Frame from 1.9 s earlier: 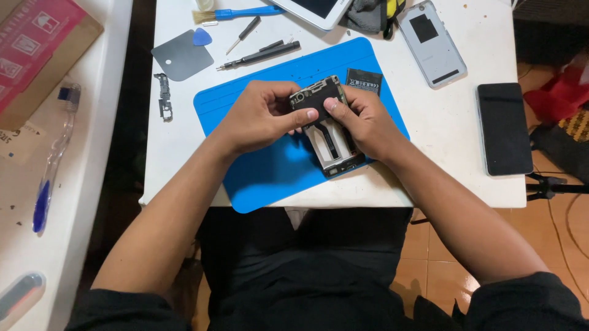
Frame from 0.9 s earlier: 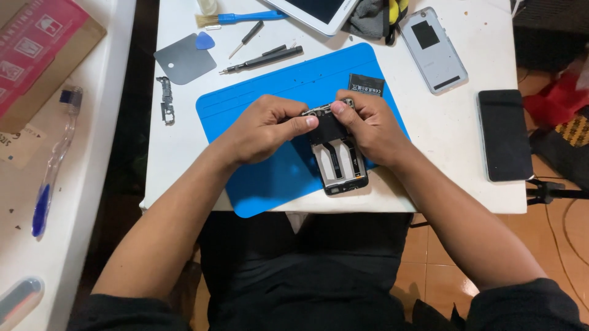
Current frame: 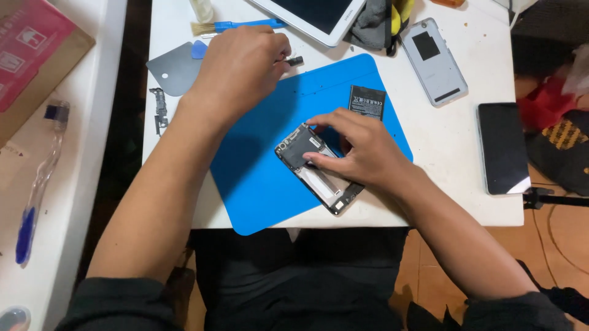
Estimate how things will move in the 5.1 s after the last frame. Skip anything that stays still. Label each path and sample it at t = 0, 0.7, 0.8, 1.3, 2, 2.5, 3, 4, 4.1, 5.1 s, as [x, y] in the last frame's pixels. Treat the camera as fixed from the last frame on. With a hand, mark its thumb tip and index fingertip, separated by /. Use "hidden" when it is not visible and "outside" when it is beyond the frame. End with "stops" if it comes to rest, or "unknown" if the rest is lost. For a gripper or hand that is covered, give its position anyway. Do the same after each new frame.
black precision screwdriver: [287, 63] [272, 23] [274, 42] [296, 48] [272, 38] [280, 38] [280, 32] [278, 44] [275, 46] [292, 65]
left hand: [281, 61]/[279, 57] [265, 6]/[270, 10] [275, 16]/[280, 28] [295, 32]/[290, 29] [258, 12]/[257, 9] [266, 11]/[267, 6] [289, 25]/[270, 10] [293, 52]/[289, 43] [292, 55]/[289, 48] [289, 66]/[310, 56]
right hand: [309, 158]/[308, 126] [364, 88]/[358, 92] [362, 86]/[357, 92] [354, 88]/[350, 95] [303, 93]/[319, 84] [313, 85]/[315, 83] [319, 82]/[322, 77] [327, 84]/[321, 73] [327, 87]/[321, 73] [346, 73]/[352, 62]

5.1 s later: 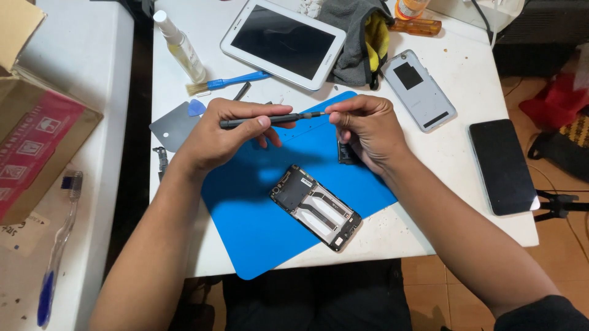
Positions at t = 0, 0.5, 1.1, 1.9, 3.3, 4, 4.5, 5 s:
opened smartphone with exposed internals: [316, 208] [316, 208] [316, 208] [316, 208] [316, 208] [316, 208] [315, 187] [322, 172]
black precision screwdriver: [271, 120] [284, 123] [267, 107] [268, 111] [267, 108] [247, 106] [243, 99] [264, 107]
left hand: [269, 120]/[289, 107] [281, 128]/[297, 110] [274, 116]/[276, 104] [276, 118]/[280, 108] [284, 114]/[282, 101] [261, 99]/[264, 102] [253, 94]/[255, 98] [278, 108]/[281, 110]
right hand: [328, 115]/[332, 104] [346, 108]/[345, 101] [342, 99]/[333, 90] [330, 108]/[329, 105] [335, 103]/[321, 98] [293, 194]/[296, 136] [295, 204]/[301, 130] [303, 160]/[310, 147]

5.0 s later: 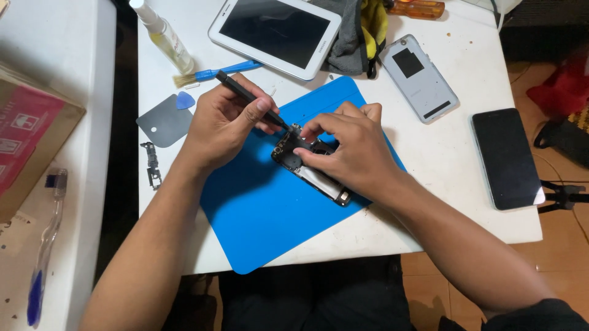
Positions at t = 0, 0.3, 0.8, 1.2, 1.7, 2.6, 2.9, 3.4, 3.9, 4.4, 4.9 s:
left hand: [268, 100]/[272, 102] [263, 97]/[267, 101] [264, 98]/[266, 101] [264, 100]/[268, 102] [274, 115]/[273, 91] [270, 111]/[262, 70] [270, 113]/[263, 70] [267, 105]/[246, 80] [265, 104]/[240, 82] [271, 107]/[246, 84] [272, 113]/[251, 88]
right hand: [297, 154]/[304, 140] [299, 149]/[303, 139] [301, 144]/[303, 139] [301, 143]/[304, 140] [305, 141]/[306, 139] [305, 147]/[301, 136] [305, 147]/[302, 135] [305, 148]/[307, 138] [299, 150]/[302, 141] [299, 147]/[303, 144] [301, 144]/[304, 143]

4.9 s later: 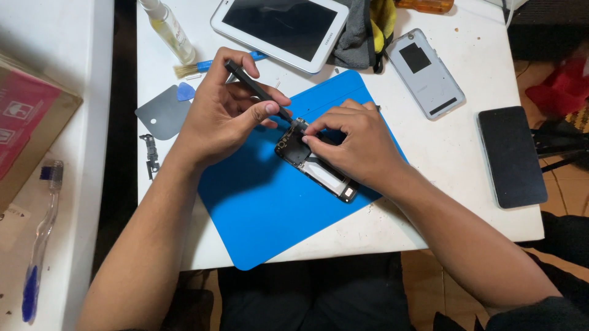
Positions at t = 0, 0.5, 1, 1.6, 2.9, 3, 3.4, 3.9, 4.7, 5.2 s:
black precision screwdriver: [260, 93] [273, 98] [283, 104] [267, 95] [266, 95] [266, 95] [266, 94] [260, 89] [291, 111] [292, 113]
left hand: [278, 106]/[256, 80] [287, 113]/[272, 91] [298, 121]/[286, 98] [285, 109]/[264, 86] [284, 109]/[265, 85] [283, 108]/[264, 84] [284, 109]/[264, 85] [273, 102]/[251, 76] [299, 130]/[306, 76] [299, 130]/[309, 79]
right hand: [305, 139]/[308, 138] [320, 135]/[312, 127] [319, 137]/[311, 127] [309, 145]/[314, 141] [308, 139]/[309, 137] [311, 141]/[309, 135] [308, 138]/[308, 137] [313, 125]/[311, 118] [313, 142]/[310, 137] [314, 143]/[310, 135]

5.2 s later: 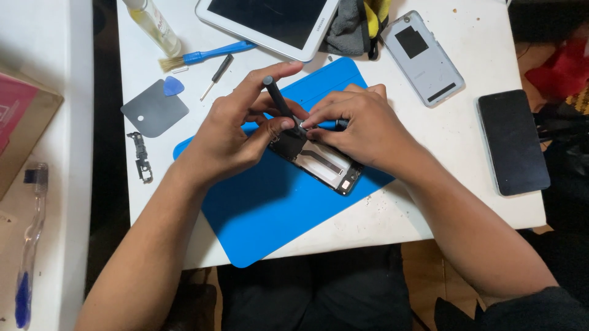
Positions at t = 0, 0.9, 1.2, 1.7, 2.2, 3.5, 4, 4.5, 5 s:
opened smartphone with exposed internals: [318, 155] [319, 154] [317, 155] [316, 156] [316, 156] [318, 156] [314, 155] [308, 161] [309, 161]
black precision screwdriver: [283, 106] [292, 111] [302, 123] [298, 125] [295, 116] [297, 112] [269, 84] [254, 76] [256, 77]
left hand: [291, 123]/[298, 68] [306, 118]/[305, 90] [324, 142]/[322, 104] [305, 112]/[308, 89] [305, 130]/[302, 106] [309, 127]/[301, 95] [282, 93]/[251, 46] [267, 82]/[235, 42] [269, 79]/[229, 37]

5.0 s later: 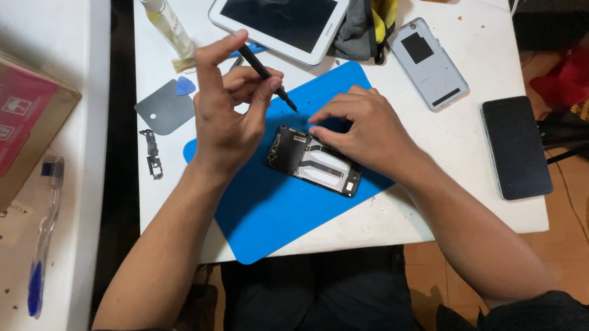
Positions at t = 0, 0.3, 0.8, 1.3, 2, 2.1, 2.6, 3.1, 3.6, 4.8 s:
black precision screwdriver: [267, 77] [263, 73] [263, 74] [258, 71] [256, 69] [256, 69] [258, 69] [259, 70] [265, 79] [262, 80]
left hand: [279, 80]/[244, 39] [275, 75]/[226, 33] [276, 77]/[230, 34] [270, 72]/[219, 32] [259, 69]/[209, 47] [259, 68]/[210, 49] [256, 65]/[210, 47] [260, 66]/[210, 49] [273, 81]/[222, 71] [270, 81]/[217, 73]
right hand: [311, 131]/[312, 123] [309, 128]/[312, 113] [308, 122]/[312, 118] [315, 115]/[310, 107] [320, 99]/[319, 93] [321, 98]/[318, 92] [325, 96]/[321, 88] [327, 92]/[324, 85] stops

